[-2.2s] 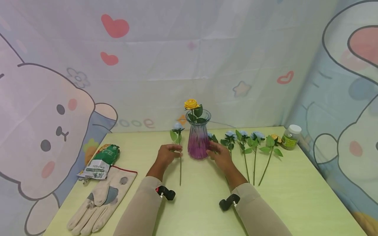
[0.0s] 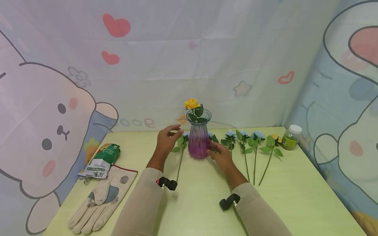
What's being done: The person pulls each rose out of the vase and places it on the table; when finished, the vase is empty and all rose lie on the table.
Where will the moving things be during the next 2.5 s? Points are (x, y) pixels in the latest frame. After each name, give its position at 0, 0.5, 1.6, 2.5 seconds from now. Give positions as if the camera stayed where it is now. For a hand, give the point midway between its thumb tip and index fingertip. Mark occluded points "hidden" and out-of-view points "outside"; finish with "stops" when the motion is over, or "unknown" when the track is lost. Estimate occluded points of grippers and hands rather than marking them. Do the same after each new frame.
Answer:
left hand: (182, 127) (185, 117) (194, 112) (198, 114)

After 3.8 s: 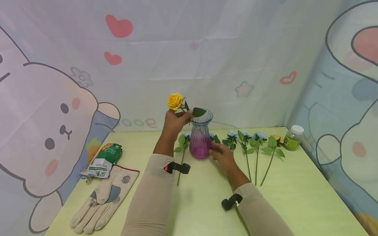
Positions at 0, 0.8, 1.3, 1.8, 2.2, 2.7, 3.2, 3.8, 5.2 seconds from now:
yellow rose: (187, 115) (182, 109) (180, 108) (179, 107) (174, 109) (165, 109) (152, 113) (157, 122) (169, 150)
left hand: (186, 107) (182, 108) (181, 111) (185, 111) (183, 110) (174, 109) (160, 112) (161, 120) (171, 148)

